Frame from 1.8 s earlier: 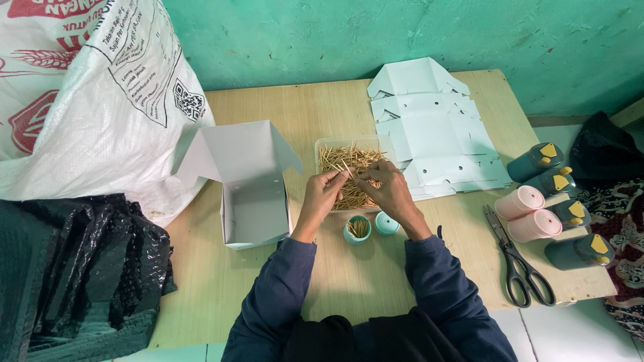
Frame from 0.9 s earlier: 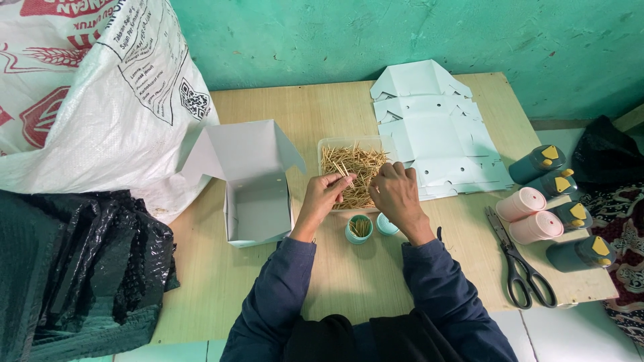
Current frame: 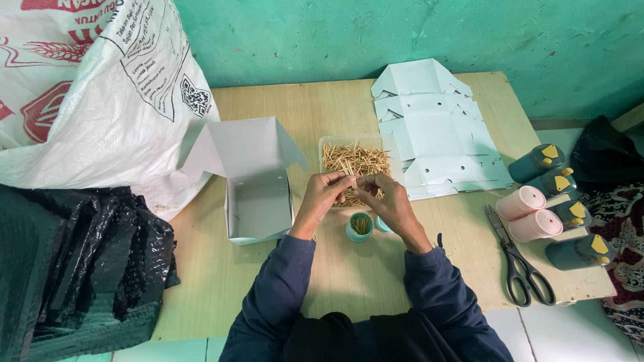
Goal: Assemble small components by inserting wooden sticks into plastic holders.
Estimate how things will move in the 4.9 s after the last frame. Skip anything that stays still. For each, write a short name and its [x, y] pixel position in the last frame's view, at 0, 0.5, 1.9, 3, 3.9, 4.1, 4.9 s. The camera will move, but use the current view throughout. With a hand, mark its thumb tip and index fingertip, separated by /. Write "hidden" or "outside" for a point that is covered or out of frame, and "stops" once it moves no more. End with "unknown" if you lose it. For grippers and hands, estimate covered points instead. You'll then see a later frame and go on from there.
small bunch of wooden toothpicks: [349, 172] [349, 177] [361, 221] hidden hidden hidden hidden
left hand: [357, 176]/[356, 180] [355, 187]/[354, 194] [359, 223]/[360, 221] [373, 192]/[375, 188] [368, 179]/[371, 174] [369, 182]/[370, 179] [363, 182]/[363, 178]
right hand: [356, 194]/[359, 186] [353, 200]/[361, 193] [363, 224]/[363, 219] [375, 194]/[391, 184] [362, 176]/[373, 176] [363, 174]/[369, 176] [365, 168]/[361, 172]

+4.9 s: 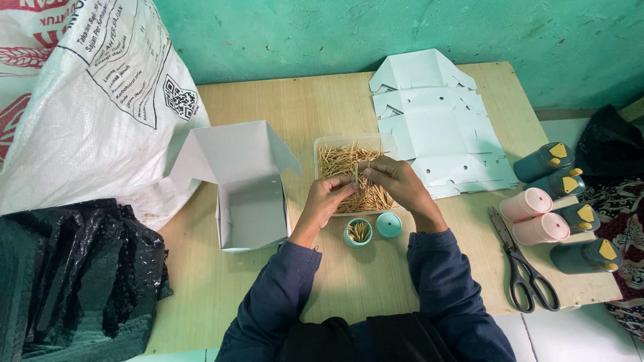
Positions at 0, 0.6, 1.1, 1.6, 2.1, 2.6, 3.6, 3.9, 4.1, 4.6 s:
left hand: [361, 185]/[362, 179] [356, 185]/[347, 164] [362, 190]/[358, 179] [360, 186]/[358, 177] [353, 182]/[357, 179] [355, 182]/[358, 182] [360, 184]/[361, 185] [361, 186]/[361, 186] stops
right hand: [363, 171]/[359, 175] [365, 171]/[361, 158] [352, 175]/[351, 163] [367, 172]/[362, 161] [379, 172]/[380, 170] [371, 172]/[370, 171] [356, 172]/[356, 167] [354, 173]/[354, 169] [354, 178]/[353, 172] [351, 178]/[351, 171]

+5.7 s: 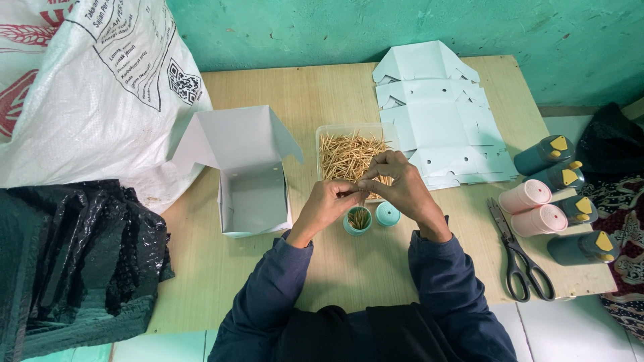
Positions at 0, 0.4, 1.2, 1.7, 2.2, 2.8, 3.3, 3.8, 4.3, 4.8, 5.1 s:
small bunch of wooden toothpicks: [359, 188] [361, 208] hidden hidden hidden hidden hidden hidden hidden hidden hidden
small bunch of wooden toothpicks: hidden hidden hidden hidden hidden hidden [380, 171] [365, 163] [360, 159] stops
left hand: [368, 196]/[367, 197] [367, 212]/[365, 216] [361, 223]/[364, 216] [379, 192]/[381, 193] [383, 188]/[385, 190] [378, 183]/[381, 179] [377, 180]/[380, 172] [369, 171]/[371, 173] [361, 167]/[363, 171] [356, 165]/[360, 167] [362, 167]/[362, 163]
right hand: [361, 185]/[362, 181] [365, 207]/[365, 204] [363, 225]/[364, 222] [399, 184]/[401, 186] [382, 184]/[394, 167] [394, 181]/[394, 175] [381, 171]/[383, 167] [367, 160]/[366, 154] [364, 158]/[362, 150] [367, 153]/[362, 146] [367, 152]/[363, 144]

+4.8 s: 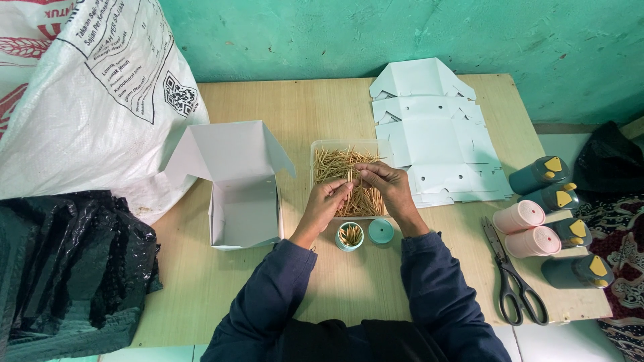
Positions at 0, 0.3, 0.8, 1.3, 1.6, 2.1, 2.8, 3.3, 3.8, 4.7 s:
small bunch of wooden toothpicks: [351, 177] [354, 177] [355, 178] [355, 178] [351, 176] [357, 179] [358, 180] [359, 179] [362, 181] [361, 185]
left hand: [350, 183]/[354, 185] [356, 185]/[357, 181] [357, 186]/[355, 179] [355, 183]/[355, 179] [349, 179]/[351, 175] [359, 186]/[361, 182] [358, 184]/[358, 182] [362, 184]/[361, 179] stops
right hand: [361, 172]/[356, 165] [362, 171]/[358, 163] [362, 172]/[360, 168] [360, 177]/[360, 174] [364, 176]/[363, 174] [360, 178]/[359, 173] [379, 183]/[384, 182] [374, 186]/[379, 184] [366, 188]/[367, 186] [362, 195]/[365, 164]

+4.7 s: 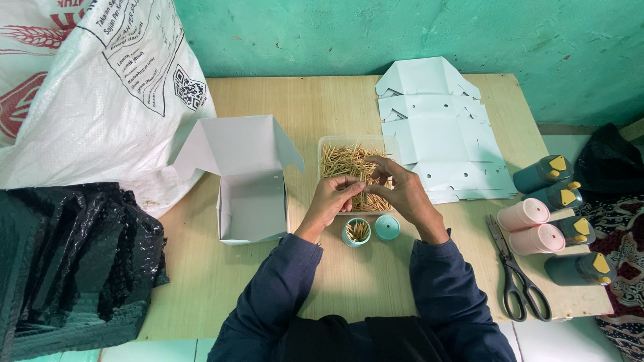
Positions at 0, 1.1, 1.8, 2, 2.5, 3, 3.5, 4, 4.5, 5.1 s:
small bunch of wooden toothpicks: [362, 182] [362, 186] [360, 214] [361, 224] [359, 233] hidden hidden hidden hidden hidden
left hand: [365, 184]/[364, 180] [370, 190]/[367, 186] [365, 222]/[365, 216] [364, 230]/[365, 226] [355, 238]/[360, 217] [354, 200]/[365, 192] [357, 182]/[365, 174] stops
right hand: [363, 192]/[366, 161] [365, 184]/[365, 176] [365, 215]/[364, 210] [367, 224]/[366, 220] [361, 234]/[363, 231] [399, 193]/[403, 193] [379, 196]/[394, 194] [382, 188]/[392, 191] [382, 193]/[390, 191] [377, 191]/[389, 185]

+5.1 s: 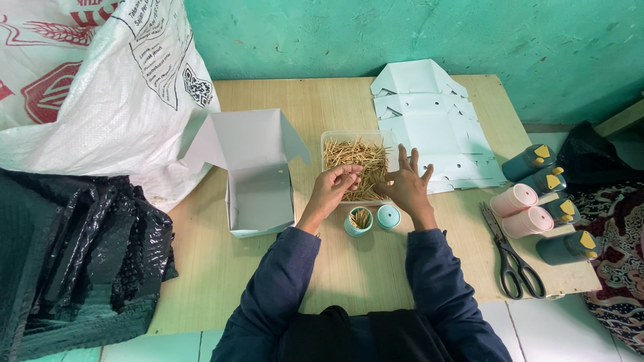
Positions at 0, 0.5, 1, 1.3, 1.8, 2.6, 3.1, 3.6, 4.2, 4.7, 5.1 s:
small bunch of wooden toothpicks: hidden [389, 168] [358, 163] [356, 163] [353, 163] [355, 168] [351, 166] [354, 167] [358, 170] stops
right hand: [372, 187]/[383, 182] [386, 169]/[395, 169] [354, 165]/[357, 170] [357, 166]/[362, 175] [359, 164]/[357, 163] [359, 161]/[358, 154] [365, 159]/[363, 145] [362, 164]/[361, 157] [366, 165]/[364, 159] [360, 162]/[359, 152] [359, 165]/[356, 150]

